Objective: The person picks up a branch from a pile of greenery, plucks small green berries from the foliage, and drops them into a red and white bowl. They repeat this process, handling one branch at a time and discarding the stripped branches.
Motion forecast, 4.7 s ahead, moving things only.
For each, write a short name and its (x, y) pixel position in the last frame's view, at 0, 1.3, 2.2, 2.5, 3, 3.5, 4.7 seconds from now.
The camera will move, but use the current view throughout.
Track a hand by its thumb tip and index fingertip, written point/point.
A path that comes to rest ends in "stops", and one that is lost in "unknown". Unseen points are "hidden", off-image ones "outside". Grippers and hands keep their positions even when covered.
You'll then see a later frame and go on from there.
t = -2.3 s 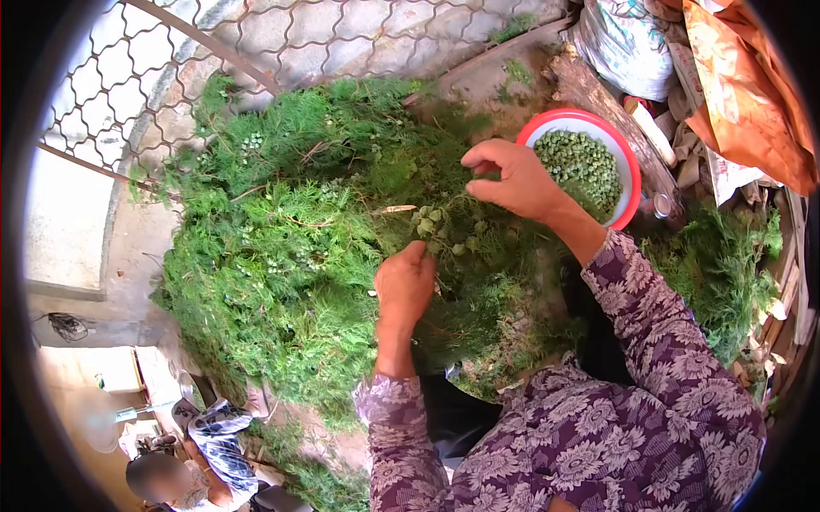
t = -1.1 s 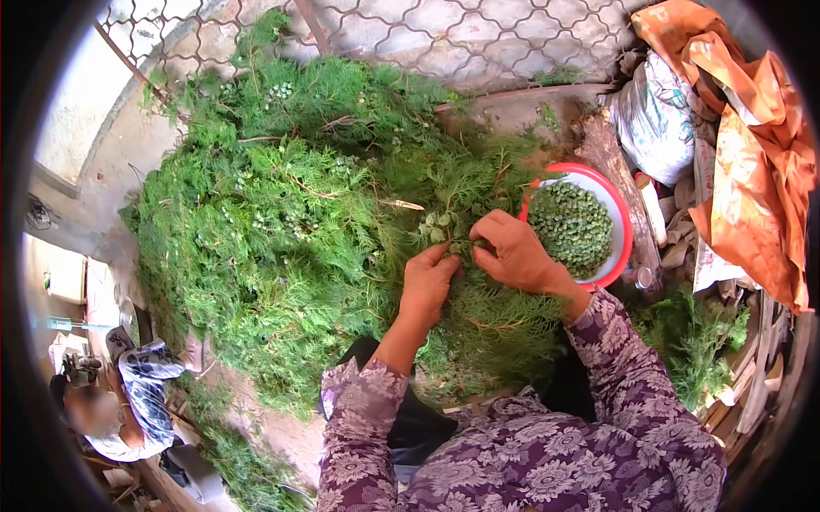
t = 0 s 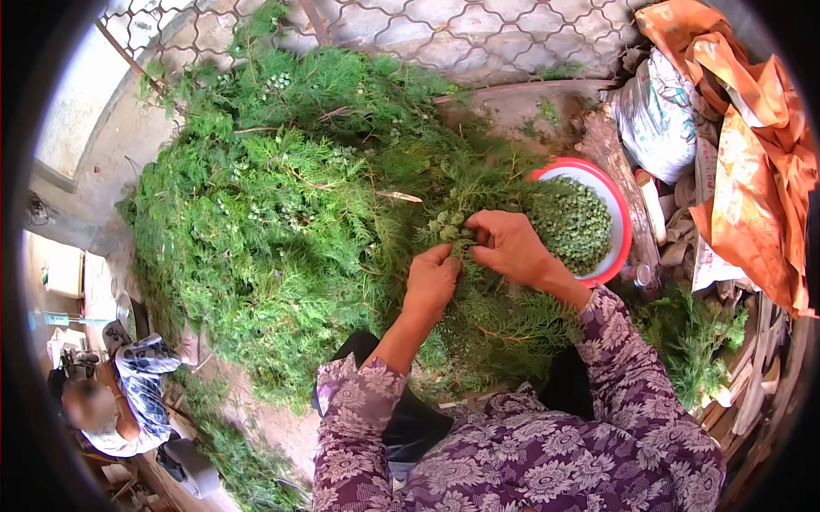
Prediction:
green cypress branch with berries: (469, 237) (461, 236) (450, 233) (459, 236) (460, 234) (463, 238) (464, 228)
left hand: (459, 258)/(466, 248) (451, 242)/(453, 235) (450, 254)/(442, 227) (459, 260)/(451, 232) (460, 259)/(453, 234) (455, 256)/(457, 238) (449, 241)/(448, 229)
right hand: (474, 251)/(474, 231) (476, 264)/(477, 262) (483, 269)/(470, 261) (481, 246)/(469, 240) (493, 224)/(477, 226) (464, 253)/(469, 238) (567, 183)/(563, 181)

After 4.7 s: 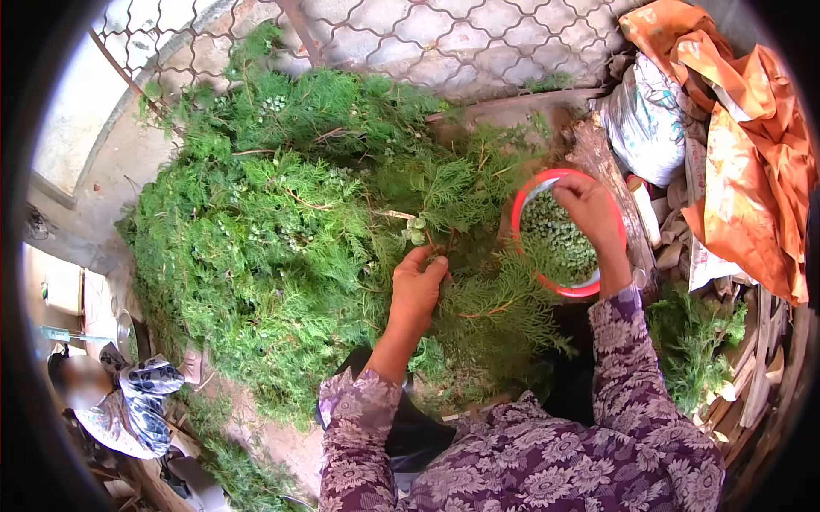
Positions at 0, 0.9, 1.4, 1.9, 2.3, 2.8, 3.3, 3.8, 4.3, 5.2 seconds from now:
green cypress branch with berries: (459, 243) (466, 249) (462, 256) (467, 259) (465, 262) (464, 263) (457, 264) (462, 266) stops
left hand: (444, 257)/(443, 245) (454, 272)/(454, 259) (453, 274)/(455, 261) (462, 280)/(463, 269) (458, 283)/(459, 273) (457, 285)/(460, 280) (454, 287)/(456, 281) (454, 290)/(455, 283) (452, 295)/(446, 297) (444, 293)/(445, 292)
right hand: (556, 194)/(553, 193) (485, 240)/(484, 232) (506, 229)/(494, 228) (479, 253)/(471, 239) (491, 244)/(487, 241) (475, 261)/(479, 250) (471, 267)/(477, 261) (496, 230)/(484, 235) (477, 273)/(474, 259) (560, 199)/(567, 195)

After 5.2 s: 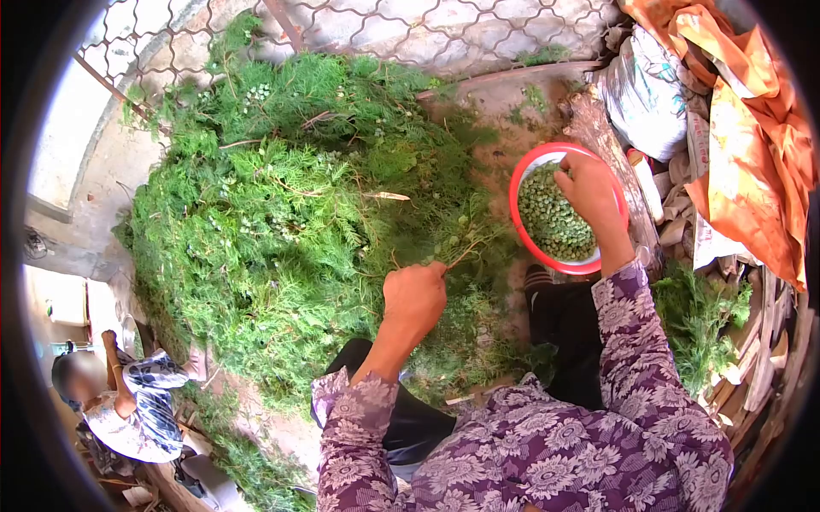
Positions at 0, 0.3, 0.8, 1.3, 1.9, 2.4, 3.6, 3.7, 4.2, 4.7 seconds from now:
green cypress branch with berries: (461, 251) (463, 241) (457, 226) (464, 229) (459, 242) (455, 239) (458, 239) (458, 239) (449, 241) (458, 234)
left hand: (438, 277)/(439, 276) (439, 270)/(440, 261) (445, 234)/(423, 207) (469, 265)/(461, 241) (459, 253)/(461, 260) (449, 246)/(453, 255) (457, 257)/(457, 256) (459, 262)/(459, 263) (451, 251)/(451, 259) (456, 254)/(455, 269)
right hand: (558, 174)/(566, 170) (552, 168)/(552, 170) (503, 208)/(504, 218) (476, 239)/(488, 250) (502, 234)/(482, 236) (485, 221)/(477, 227) (473, 258)/(469, 244) (478, 243)/(477, 229) (467, 244)/(468, 246) (469, 262)/(469, 250)

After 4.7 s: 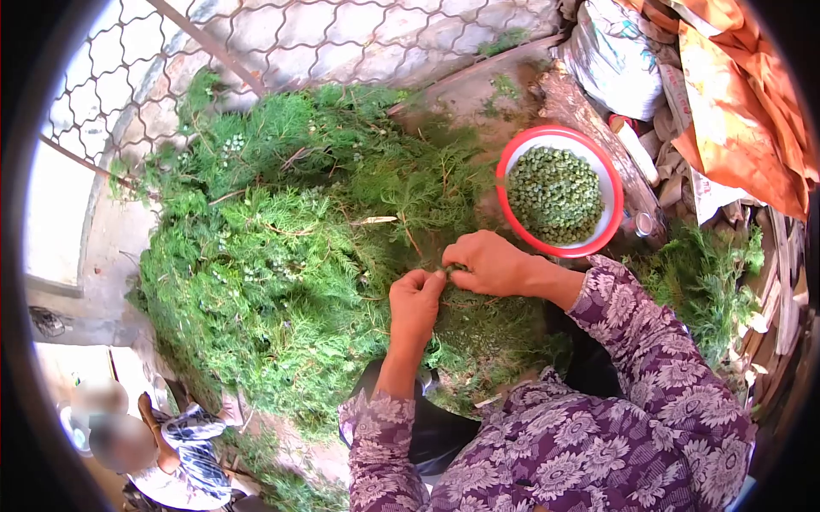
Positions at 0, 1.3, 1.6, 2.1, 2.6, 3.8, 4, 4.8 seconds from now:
green cypress branch with berries: (441, 250) (443, 224) (421, 198) (433, 190) (423, 186) (380, 197) (384, 198) (418, 204)
left hand: (440, 271)/(442, 285) (425, 259)/(433, 276) (442, 259)/(435, 273) (458, 269)/(450, 267) (369, 257)/(385, 244) (408, 244)/(416, 235) (407, 249)/(415, 244) (441, 253)/(442, 249)
right hand: (454, 276)/(453, 264) (550, 154)/(550, 154) (442, 243)/(447, 248) (443, 234)/(445, 232) (446, 232)/(448, 227) (450, 266)/(458, 271) (472, 195)/(468, 192) (477, 210)/(470, 194)

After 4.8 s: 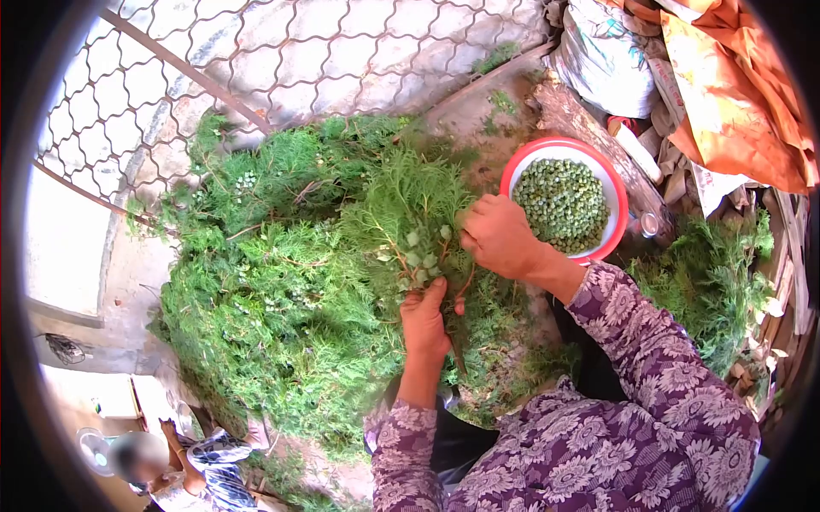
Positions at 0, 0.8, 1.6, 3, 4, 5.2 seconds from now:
green cypress branch with berries: (416, 233) (413, 238) (414, 232) (407, 246) (403, 243) (414, 237)
left hand: (440, 278)/(442, 274) (430, 280)/(435, 275) (435, 279)/(441, 275) (433, 291)/(437, 289) (422, 288)/(429, 288) (434, 286)/(440, 288)
right hand: (471, 235)/(463, 221) (464, 240)/(466, 232) (459, 267)/(450, 252) (451, 264)/(457, 274) (479, 208)/(468, 202) (475, 206)/(478, 213)

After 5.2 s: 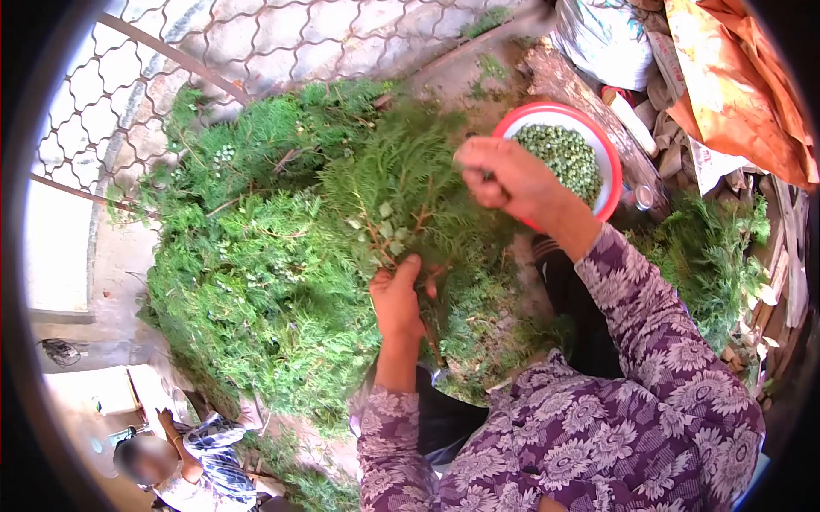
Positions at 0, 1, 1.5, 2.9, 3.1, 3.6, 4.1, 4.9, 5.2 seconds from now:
green cypress branch with berries: (395, 202) (371, 231) (339, 252) (358, 246) (362, 246) (357, 247) (355, 255) (329, 243) (336, 238)
left hand: (417, 256)/(424, 258) (383, 271)/(386, 274) (349, 300)/(346, 302) (360, 305)/(354, 294) (360, 303)/(356, 297) (359, 304)/(358, 308) (359, 312)/(349, 302) (359, 289)/(359, 287) (371, 284)/(380, 293)
right hand: (461, 168)/(465, 176) (505, 168)/(508, 166) (480, 248)/(479, 244) (521, 230)/(524, 216) (514, 228)/(518, 213) (519, 239)/(517, 239) (484, 277)/(482, 273) (499, 189)/(498, 181) (531, 164)/(542, 138)

